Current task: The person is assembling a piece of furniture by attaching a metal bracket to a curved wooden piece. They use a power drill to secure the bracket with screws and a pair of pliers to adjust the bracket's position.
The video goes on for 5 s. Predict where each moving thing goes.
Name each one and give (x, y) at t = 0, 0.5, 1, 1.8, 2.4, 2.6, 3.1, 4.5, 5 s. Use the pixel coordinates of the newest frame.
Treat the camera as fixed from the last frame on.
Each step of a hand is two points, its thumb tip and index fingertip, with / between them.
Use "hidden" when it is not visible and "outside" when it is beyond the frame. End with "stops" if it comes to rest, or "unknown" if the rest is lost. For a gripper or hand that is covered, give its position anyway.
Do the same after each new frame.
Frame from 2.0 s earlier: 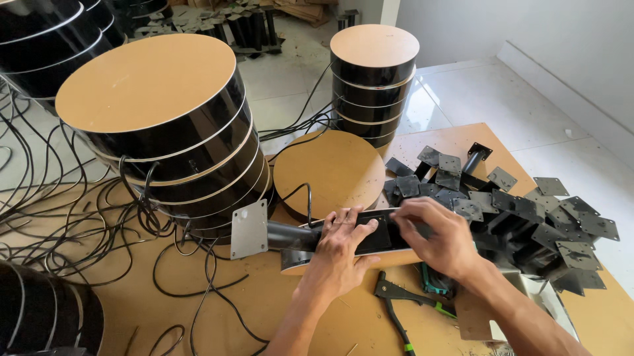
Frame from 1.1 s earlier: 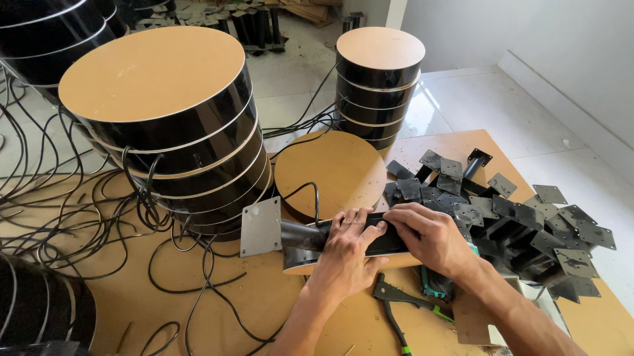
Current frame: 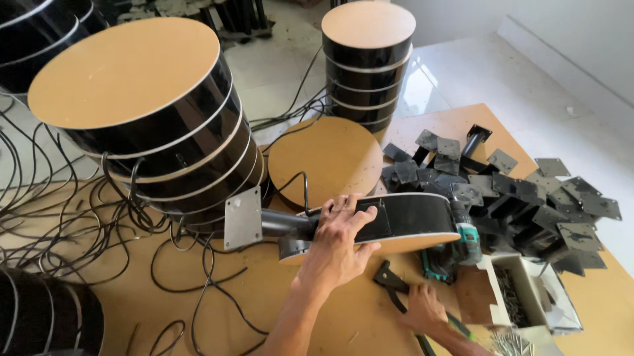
black and green rivet pliers: (401, 293) (463, 292) (484, 261) (481, 259) (479, 249) (481, 242) (486, 241) (490, 237) (498, 233)
right hand: (391, 310)/(413, 294) (479, 318)/(453, 301) (446, 232)/(477, 246) (450, 231)/(469, 246) (439, 231)/(465, 237) (440, 224)/(452, 230) (438, 237)/(452, 241) (453, 240)/(468, 242) (428, 221)/(461, 206)

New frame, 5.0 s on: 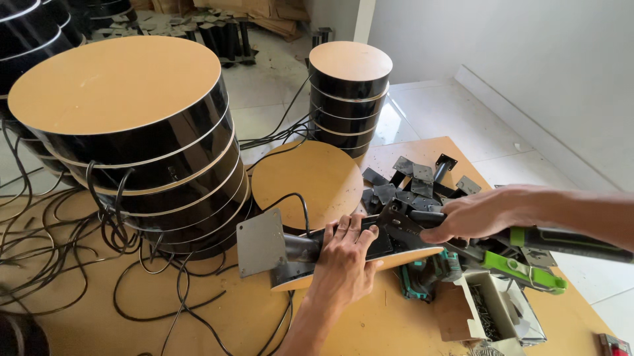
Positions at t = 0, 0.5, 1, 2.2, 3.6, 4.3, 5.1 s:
black and green rivet pliers: (485, 242) (476, 260) (505, 283) (387, 316) stops
teal and black cordless drill: (432, 273) (432, 273) (432, 273) (432, 273) (475, 239) (468, 235) (465, 233)
left hand: (377, 265)/(375, 229) (376, 265)/(376, 231) (375, 266)/(372, 232) (369, 258)/(372, 214) (385, 261)/(381, 221) (389, 262)/(384, 222) (390, 264)/(386, 224)
right hand: (420, 234)/(445, 222) (427, 256)/(433, 254) (500, 291)/(506, 296) (409, 311)/(425, 305) (469, 272)/(493, 267) (473, 266)/(488, 251) (477, 267)/(490, 255)

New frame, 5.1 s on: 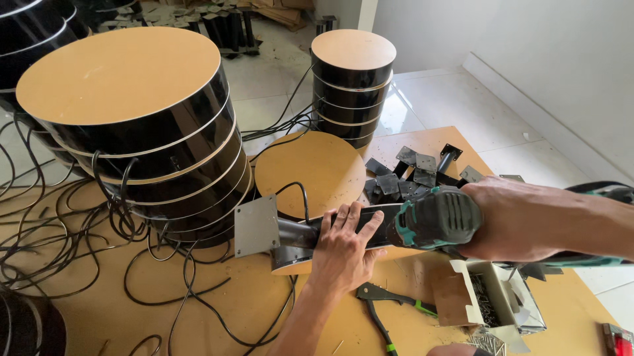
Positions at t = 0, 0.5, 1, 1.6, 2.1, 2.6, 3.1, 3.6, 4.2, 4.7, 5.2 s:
teal and black cordless drill: (456, 220) (453, 212) (479, 209) hidden hidden hidden (512, 197) (483, 245) (445, 238) (415, 242) (415, 242)
left hand: (384, 252)/(380, 211) (381, 250)/(376, 210) (382, 253)/(377, 212) (382, 248)/(376, 210) (379, 250)/(375, 209) (380, 252)/(376, 211) (380, 247)/(383, 214) (371, 254)/(355, 192) (373, 252)/(370, 206) stops
right hand: (464, 253)/(478, 241) (458, 246)/(461, 228) (461, 248)/(472, 234) (458, 246)/(467, 233) (455, 248)/(470, 232) (449, 250)/(458, 240) (521, 243)/(512, 194) (454, 258)/(461, 248) (419, 263)/(430, 250) (469, 298)/(467, 271) (487, 292)/(477, 287)

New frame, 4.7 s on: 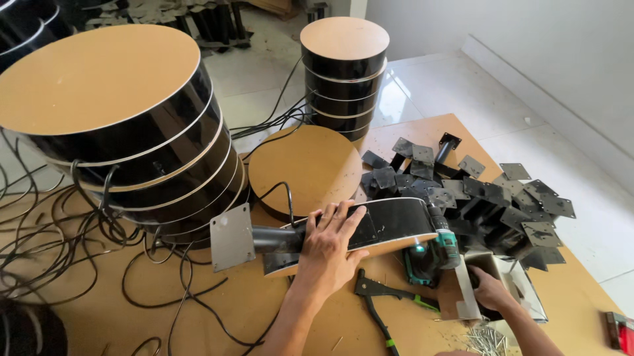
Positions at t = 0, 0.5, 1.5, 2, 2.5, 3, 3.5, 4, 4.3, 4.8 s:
black and green rivet pliers: (381, 299) (381, 299) (381, 299) (381, 299) (381, 299) (384, 299) (444, 292) (473, 278) (471, 275) (467, 275)
left hand: (366, 253)/(362, 208) (365, 251)/(360, 204) (361, 253)/(359, 208) (363, 255)/(360, 208) (364, 250)/(357, 204) (364, 248)/(349, 197) (360, 248)/(358, 202) (365, 249)/(363, 205) stops
right hand: (470, 291)/(468, 263) (488, 286)/(478, 280) (376, 225)/(372, 222) (369, 233)/(358, 233) (376, 318)/(379, 291) (377, 319)/(386, 284) (439, 305)/(426, 292) (436, 251)/(439, 222) (434, 249)/(438, 221) (424, 265)/(433, 220)

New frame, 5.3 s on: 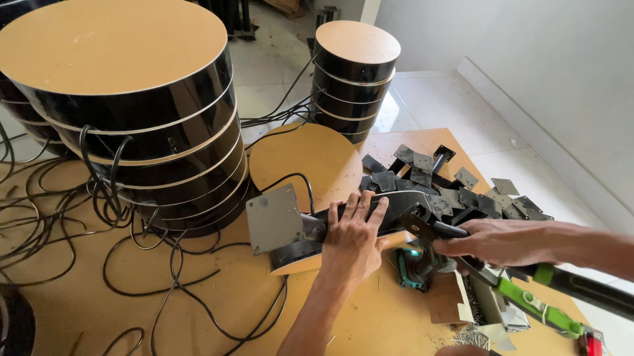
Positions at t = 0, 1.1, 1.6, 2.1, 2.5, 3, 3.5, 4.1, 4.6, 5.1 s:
round black and tan housing with metal bracket: (357, 231) (356, 233) (357, 233) (357, 233) (358, 231) (361, 231) (367, 229) (368, 226) (374, 227) (359, 230)
black and green rivet pliers: (495, 263) (496, 265) (488, 267) (500, 263) (492, 273) (504, 303) (411, 313) (375, 300) stops
left hand: (384, 242)/(383, 197) (385, 245)/(385, 200) (384, 247)/(386, 207) (389, 243)/(386, 201) (390, 243)/(387, 201) (379, 245)/(382, 200) (383, 243)/(372, 187) (382, 244)/(373, 188) (375, 252)/(372, 208) (317, 265)/(277, 226)
right hand: (437, 244)/(458, 271) (437, 255)/(474, 259) (439, 265)/(451, 266) (441, 254)/(467, 262) (447, 267)/(444, 261) (486, 304)/(496, 311) (400, 314)/(395, 305) (361, 315)/(358, 295) (380, 246)/(381, 194) (383, 240)/(385, 192)

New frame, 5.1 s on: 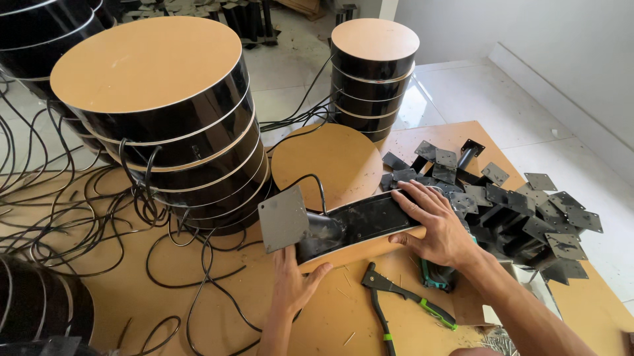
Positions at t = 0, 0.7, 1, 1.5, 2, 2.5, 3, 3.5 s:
round black and tan housing with metal bracket: (369, 229) (369, 230) (367, 231) (367, 233) (373, 242) (362, 263) (349, 282) (352, 272)
left hand: (329, 264)/(292, 226) (325, 260)/(291, 226) (326, 261)/(291, 228) (330, 269)/(306, 242) (339, 286)/(306, 243) (324, 295)/(304, 241) (326, 289)/(321, 220) (284, 307)/(250, 264)
right hand: (392, 239)/(394, 192) (393, 240)/(397, 191) (393, 240)/(397, 190) (400, 244)/(392, 187) (414, 252)/(400, 199) (407, 262)/(399, 202) (398, 273)/(392, 209) (427, 258)/(444, 219)

